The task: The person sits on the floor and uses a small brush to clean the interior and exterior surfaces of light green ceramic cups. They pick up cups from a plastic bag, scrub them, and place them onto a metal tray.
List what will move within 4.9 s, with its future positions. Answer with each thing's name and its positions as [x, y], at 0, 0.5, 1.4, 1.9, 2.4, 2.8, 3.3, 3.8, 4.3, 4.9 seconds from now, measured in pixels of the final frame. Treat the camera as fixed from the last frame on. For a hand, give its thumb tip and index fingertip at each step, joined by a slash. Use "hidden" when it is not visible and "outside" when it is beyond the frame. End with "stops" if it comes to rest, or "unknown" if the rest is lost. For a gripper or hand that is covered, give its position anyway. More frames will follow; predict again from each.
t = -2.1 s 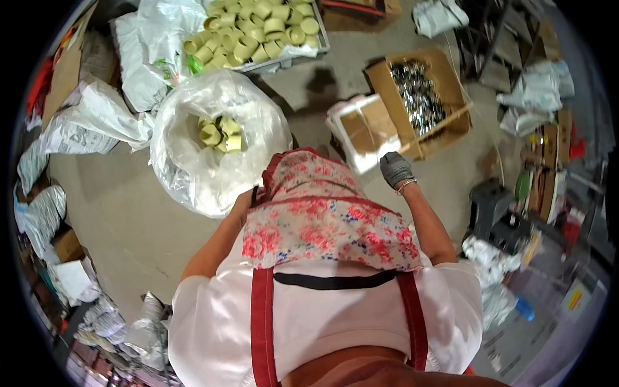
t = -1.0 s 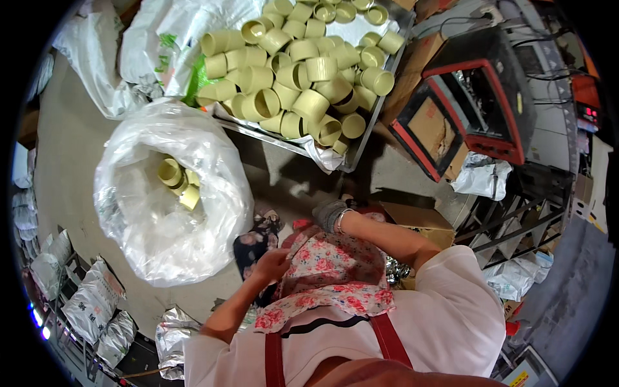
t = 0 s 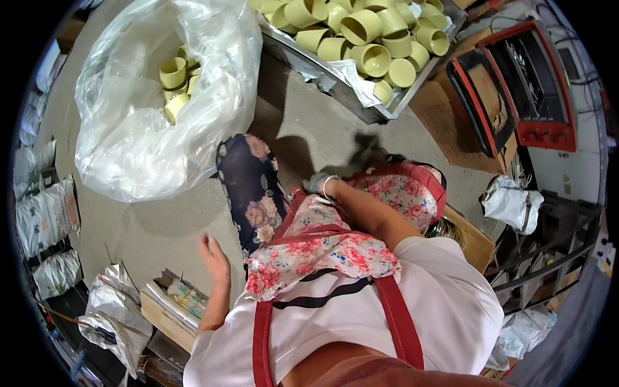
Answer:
bunch of shiny metal rings: hidden hidden hidden [515, 68] [515, 68] [515, 68] [515, 68] [516, 68] [521, 75] [525, 77]
left hand: [213, 240]/[205, 235] [272, 267]/[270, 270] [261, 172]/[261, 171] [238, 87]/[241, 92] [207, 47]/[197, 47] outside [364, 18]/[362, 9] [349, 9]/[342, 3] stops
right hand: [305, 187]/[312, 186] [299, 195]/[301, 195] [368, 162]/[369, 156] [426, 232]/[428, 226] [528, 107]/[531, 107] [529, 87]/[530, 89] [528, 67]/[529, 67] [518, 59]/[519, 58] [521, 67]/[522, 64] [526, 71]/[529, 71]

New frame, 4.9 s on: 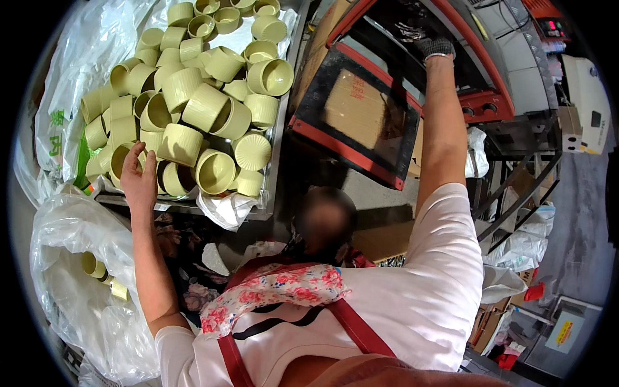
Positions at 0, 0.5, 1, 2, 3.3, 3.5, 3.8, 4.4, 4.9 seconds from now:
bunch of shiny metal rings: [414, 33] [427, 53] [417, 49] [384, 81] [280, 177] [253, 231] [253, 227] [229, 237] [228, 238]
light green ribbed cup: [180, 144] [180, 144] [180, 144] [177, 144] [227, 288] [226, 299] [223, 300] [218, 317] [222, 316]
left hand: [150, 153]/[143, 146] [151, 152]/[145, 144] [145, 153]/[140, 146] [179, 147]/[182, 155] [217, 252]/[217, 248] [217, 264]/[213, 245] [211, 270]/[207, 262] [211, 298]/[214, 289] [214, 304]/[215, 293]
right hand: [412, 31]/[417, 27] [440, 56]/[447, 54] [406, 45]/[420, 44] [373, 100]/[381, 86] [282, 224]/[280, 209] [255, 266]/[250, 255] [251, 273]/[245, 261] [233, 286]/[235, 272] [240, 286]/[245, 263]

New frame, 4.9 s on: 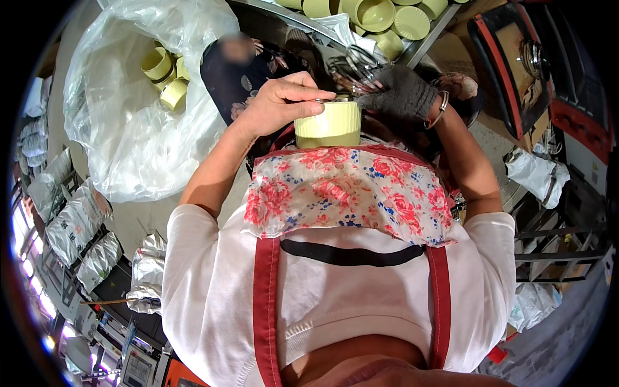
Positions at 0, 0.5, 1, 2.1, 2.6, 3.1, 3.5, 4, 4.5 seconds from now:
bunch of shiny metal rings: [356, 70] [364, 76] [364, 74] [386, 17] [385, 54] [372, 65] stops
light green ribbed cup: [327, 123] [329, 118] [329, 112] [146, 92] stops
light green ribbed cup: [374, 13] [374, 13] [374, 13] [371, 8] [353, 99] [339, 116] [335, 117] [333, 115] [329, 116]
left hand: [319, 110]/[330, 98] [308, 101]/[314, 99] [304, 92]/[323, 83] [131, 103]/[129, 92] [363, 69]/[364, 35] [354, 69]/[352, 50] [344, 66]/[341, 52] [330, 66]/[329, 69] [323, 68]/[320, 61]
right hand: [361, 108]/[371, 95] [365, 106]/[365, 93] [364, 109]/[363, 93] [352, 12]/[365, 17] [378, 84]/[386, 85] [365, 97]/[363, 92] [366, 94]/[358, 92] [366, 87]/[355, 85] [361, 78]/[359, 79]

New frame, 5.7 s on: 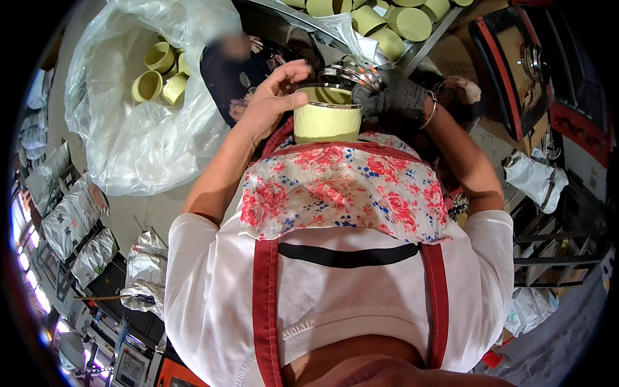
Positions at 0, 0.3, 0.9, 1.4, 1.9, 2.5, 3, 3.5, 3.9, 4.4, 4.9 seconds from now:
bunch of shiny metal rings: [350, 76] [358, 65] [391, 32] outside [378, 15] [373, 63] [366, 62] [362, 66] [364, 71] [350, 57] outside
light green ribbed cup: [327, 115] [325, 112] [309, 109] [162, 51] stops
light green ribbed cup: outside outside outside outside [349, 68] [335, 116] [332, 118] [331, 108] [336, 117] [333, 121] [134, 63]
left hand: [303, 90]/[312, 81] [298, 78]/[317, 79] [277, 80]/[289, 64] [139, 93]/[143, 81] [351, 49]/outside [344, 100]/[332, 72] [319, 108]/[324, 98] [304, 93]/[313, 84] [315, 84]/[326, 83] [313, 81]/[320, 76] [132, 98]/[132, 91]
right hand: [360, 106]/[358, 102] [356, 114]/[354, 89] [379, 56]/[372, 38] outside [373, 40]/[375, 43] [358, 93]/[351, 82] [349, 100]/[351, 88] [353, 99]/[356, 92] [362, 100]/[355, 83] [354, 78]/[341, 65] outside

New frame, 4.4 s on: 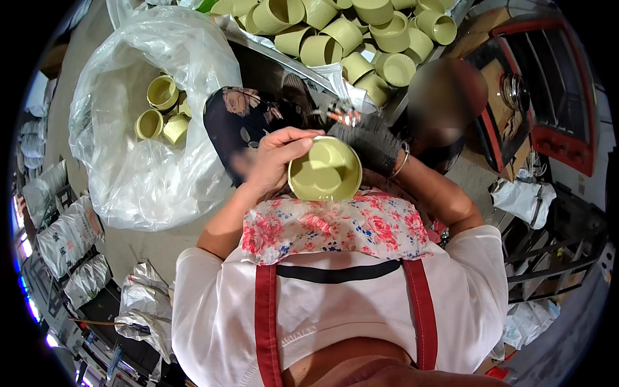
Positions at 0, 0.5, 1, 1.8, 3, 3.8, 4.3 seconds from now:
bunch of shiny metal rings: [339, 114] [397, 26] [362, 106] [352, 132] [378, 72] [397, 25] [356, 114]
light green ribbed cup: [324, 170] [139, 102] stops
light green ribbed cup: [391, 32] [386, 37] [339, 159] [328, 164] [269, 139] [155, 99] [155, 99]
light green ribbed cup: hidden hidden hidden hidden [378, 39] [364, 38] [328, 162]
left hand: [306, 141]/[312, 136] [142, 145]/[141, 137] [345, 152]/[342, 101] [310, 157]/[311, 153] [229, 124]/[232, 119] [235, 105]/[233, 91] [340, 158]/[337, 120]
right hand: [342, 134]/[331, 121] [379, 37]/[387, 37] [356, 135]/[354, 129] [351, 150]/[353, 144] [361, 88]/[359, 82] [376, 52]/[378, 49] [350, 150]/[348, 139]

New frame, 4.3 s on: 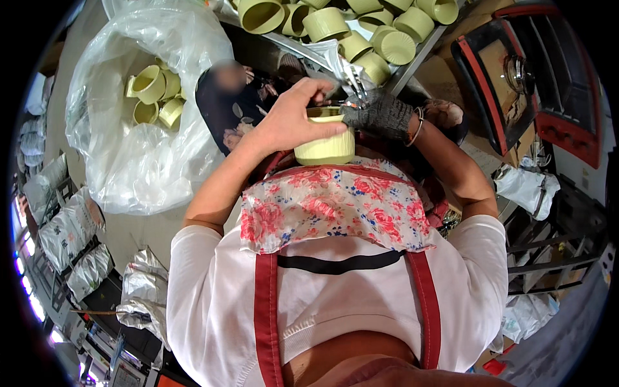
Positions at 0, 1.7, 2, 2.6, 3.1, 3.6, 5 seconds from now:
bunch of shiny metal rings: [354, 89] [349, 77] [354, 39] [342, 53] [362, 85] [368, 101] hidden
light green ribbed cup: [324, 137] [324, 148] [148, 74] [148, 74] [148, 74] [148, 74] hidden
light green ribbed cup: [326, 24] [326, 24] [326, 24] [315, 101] [320, 145] [313, 150] [137, 85]
left hand: [336, 131]/[333, 94] [295, 113]/[298, 116] [116, 148]/[115, 138] [316, 88]/[313, 36] [323, 125]/[322, 114] [291, 132]/[296, 130] [118, 148]/[119, 131]
right hand: [348, 126]/[345, 115] [331, 103]/[320, 98] [353, 26]/[350, 33] [343, 95]/[353, 88] [345, 129]/[344, 121] [346, 130]/[335, 121] outside/[264, 8]

